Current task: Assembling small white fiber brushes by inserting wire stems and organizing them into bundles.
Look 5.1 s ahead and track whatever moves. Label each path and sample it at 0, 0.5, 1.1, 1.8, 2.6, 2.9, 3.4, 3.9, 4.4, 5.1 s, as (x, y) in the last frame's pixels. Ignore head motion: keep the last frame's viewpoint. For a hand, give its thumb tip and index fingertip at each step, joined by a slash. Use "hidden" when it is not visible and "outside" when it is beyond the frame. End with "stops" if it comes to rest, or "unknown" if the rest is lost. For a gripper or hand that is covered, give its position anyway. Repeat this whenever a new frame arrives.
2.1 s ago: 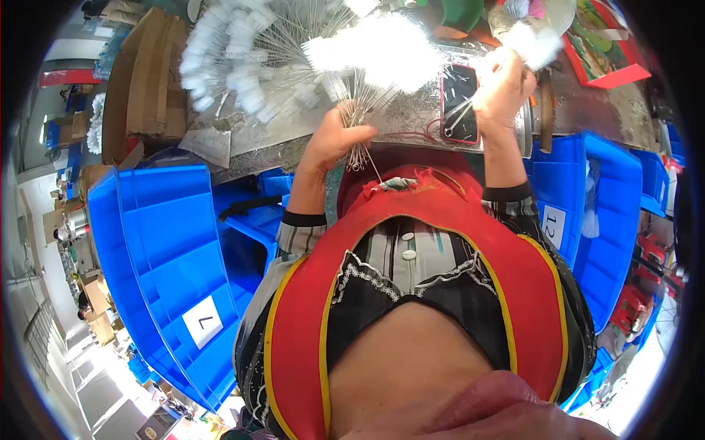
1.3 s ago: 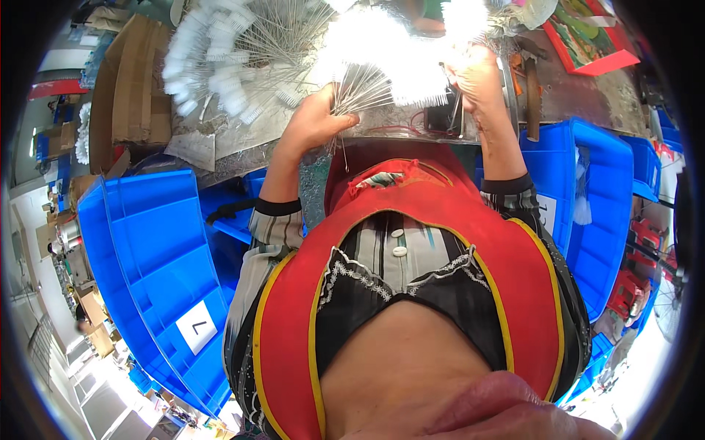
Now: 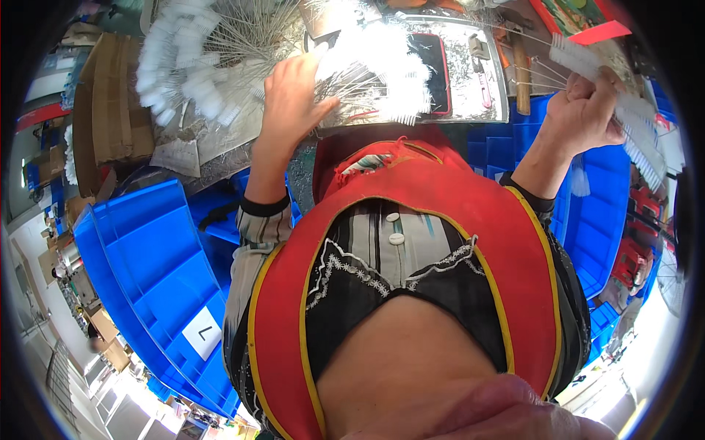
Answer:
small bundle of white wire brushes: (600, 93) (419, 53) (401, 64) (323, 34) (304, 29) (278, 24) (357, 48) (369, 69) (343, 39) (310, 10)
single white wire-stem brush: hidden hidden hidden (423, 37) (474, 28) (532, 28) (420, 28) hidden hidden hidden
left hand: (332, 94)/(323, 50) (410, 76)/(443, 59) (347, 62)/(368, 39) (268, 59)/(284, 42) (259, 65)/(270, 50) (236, 67)/(248, 50) (316, 57)/(340, 51) (333, 73)/(353, 68) (302, 51)/(308, 41) (280, 13)/(287, 8)
right hand: (597, 73)/(603, 77) (409, 53)/(405, 36) (451, 35)/(451, 30) (419, 38)/(418, 44) (497, 23)/(493, 23) (555, 36)/(553, 36) (444, 23)/(440, 22) (437, 54)/(429, 53) (401, 13)/(395, 18) (492, 6)/(499, 9)

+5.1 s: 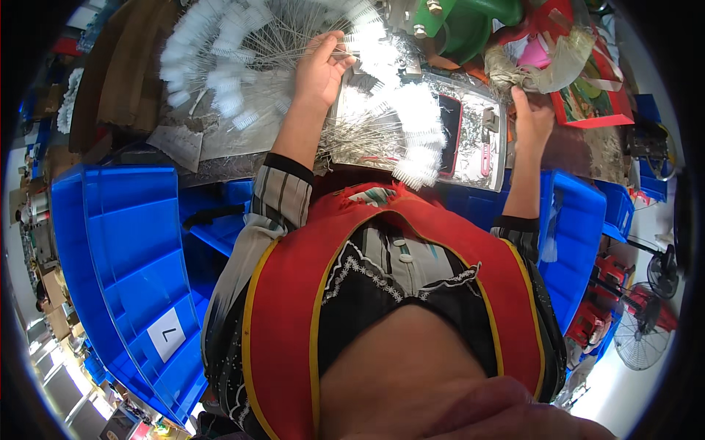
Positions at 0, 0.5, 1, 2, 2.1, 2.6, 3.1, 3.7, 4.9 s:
small bundle of white wire brushes: (358, 44) (367, 43) (367, 44) (369, 42) (371, 41) (369, 40) (363, 36) (357, 34) (356, 28)
cloth-wrapped press handle: (551, 75) (570, 58) (570, 55) (569, 49) (570, 63) (571, 52) stops
left hand: (330, 38)/(338, 35) (341, 32)/(348, 31) (339, 32)/(345, 30) (348, 28)/(349, 25) (352, 26)/(352, 24) (351, 24)/(351, 23) (331, 26)/(334, 21) (323, 24)/(326, 20) (332, 20)/(332, 21)
right hand: (517, 87)/(521, 90) (545, 54)/(544, 57) (549, 50)/(545, 52) (550, 44)/(548, 50) (540, 62)/(539, 64) (549, 47)/(547, 47) (553, 47)/(549, 47) (553, 46)/(548, 46) (550, 56)/(543, 46)

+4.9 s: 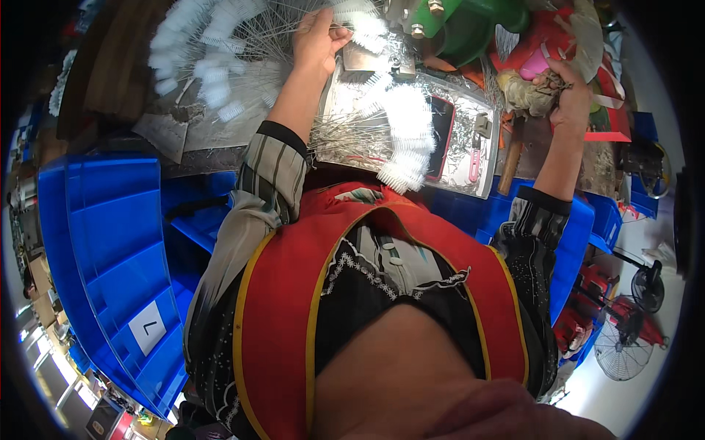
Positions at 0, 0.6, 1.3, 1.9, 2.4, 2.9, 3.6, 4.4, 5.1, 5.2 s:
large bundle of white wire brushes: (386, 128) (386, 128) (386, 128) (386, 128) (386, 128) (389, 124) (202, 100) (194, 114) (449, 180) (483, 193)
small bundle of white wire brushes: (352, 22) (348, 16) (351, 13) (342, 56) (397, 105) hidden hidden hidden hidden hidden
cloth-wrapped press handle: (577, 66) (578, 66) (575, 77) (553, 87) (553, 81) stops
left hand: (328, 12)/(328, 13) (319, 12)/(322, 11) (322, 10)/(326, 8) (310, 58)/(318, 57) (383, 115)/(402, 120) (354, 141)/(350, 107) (229, 116)/(223, 102) (252, 101)/(244, 102) (399, 235)/(395, 226) (428, 239)/(424, 226)
right hand: (553, 68)/(547, 57) (553, 62)/(547, 61) (542, 73)/(538, 72) (509, 101)/(524, 97) (388, 186)/(400, 187) (384, 173)/(388, 165) (390, 197)/(389, 198) (374, 198)/(372, 196) (413, 205)/(420, 196) (441, 213)/(446, 203)

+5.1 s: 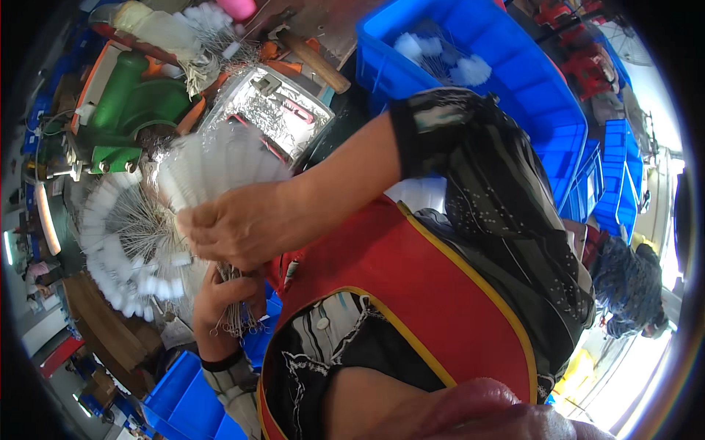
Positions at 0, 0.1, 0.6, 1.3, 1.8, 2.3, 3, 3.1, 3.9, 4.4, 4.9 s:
large bundle of white wire brushes: (226, 203) (248, 170) (487, 28) (466, 42) (464, 56) stops
cloth-wrapped press handle: (167, 37) (167, 37) (167, 37) (167, 37) (167, 37) (167, 37) (167, 37) (167, 37) (169, 42) (169, 45) (128, 39)
single white wire-stem brush: hidden hidden hidden hidden hidden hidden outside outside (234, 85) (152, 175) (148, 166)
left hand: (251, 277)/(255, 267) (262, 258)/(266, 243) (260, 159)/(279, 150) (253, 197)/(256, 189) (253, 198)/(256, 191) (254, 209)/(256, 200) (260, 200)/(258, 193) (271, 185)/(266, 174) (204, 186)/(204, 180) (146, 185)/(144, 181) (142, 174)/(142, 171)
right hand: (230, 253)/(226, 242) (254, 224)/(249, 214) (468, 22)/(472, 18) (444, 41)/(449, 39) (431, 57)/(432, 57) (430, 52)/(434, 51) (470, 1)/(469, 2) (465, 8)/(463, 13) (282, 77)/(288, 72) (203, 43)/(204, 33) (161, 26)/(177, 21)

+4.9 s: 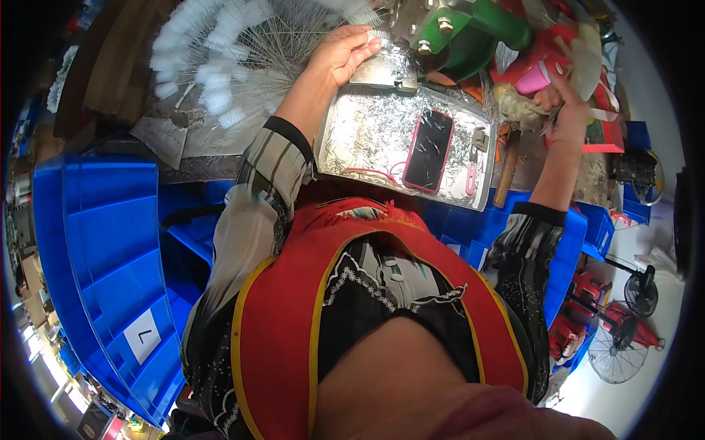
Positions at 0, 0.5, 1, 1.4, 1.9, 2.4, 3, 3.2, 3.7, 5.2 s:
cloth-wrapped press handle: (575, 82) (573, 87) (550, 112) stops
single white wire-stem brush: (377, 37) (376, 36) (386, 72) (484, 194) hidden hidden hidden hidden hidden hidden
fan-shaped bundle of white wire brushes: hidden hidden hidden hidden hidden (244, 60) (243, 63) (239, 78) (212, 106) (229, 72)
left hand: (366, 33)/(367, 30) (370, 33)/(371, 29) (401, 87)/(406, 85) (447, 188)/(463, 178) (404, 144)/(415, 131) (252, 115)/(252, 102) (210, 121)/(209, 115) (242, 131)/(248, 123) (255, 91)/(248, 94) (238, 109)/(206, 96)
right hand: (553, 73)/(559, 93) (552, 83)/(553, 100) (485, 137)/(492, 132) (509, 210)/(500, 210) (560, 226)/(563, 228) (415, 137)/(415, 134) (285, 74)/(289, 69) (283, 83)/(284, 80) (276, 117)/(277, 114) (378, 106)/(371, 102)

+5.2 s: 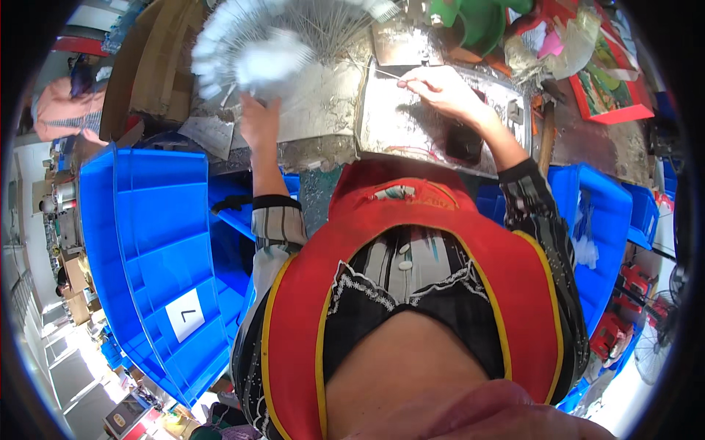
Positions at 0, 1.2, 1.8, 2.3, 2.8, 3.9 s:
cloth-wrapped press handle: (564, 60) (567, 61) (580, 36) (581, 34) (564, 64) (562, 62)
fan-shaped bundle of white wire brushes: (268, 71) (288, 93) stops
single white wire-stem brush: (424, 86) (383, 33) (391, 26) (390, 27) (388, 32) hidden
left hand: (280, 103)/(248, 94) (345, 31)/(358, 33) (352, 19)/(365, 23) (352, 20)/(365, 25) (360, 32)/(367, 33) (301, 135)/(264, 123)
right hand: (408, 86)/(401, 83) (534, 72)/(542, 73) (560, 32)/(567, 49) (560, 26)/(565, 39) (531, 75)/(536, 78) (565, 173)/(574, 167)

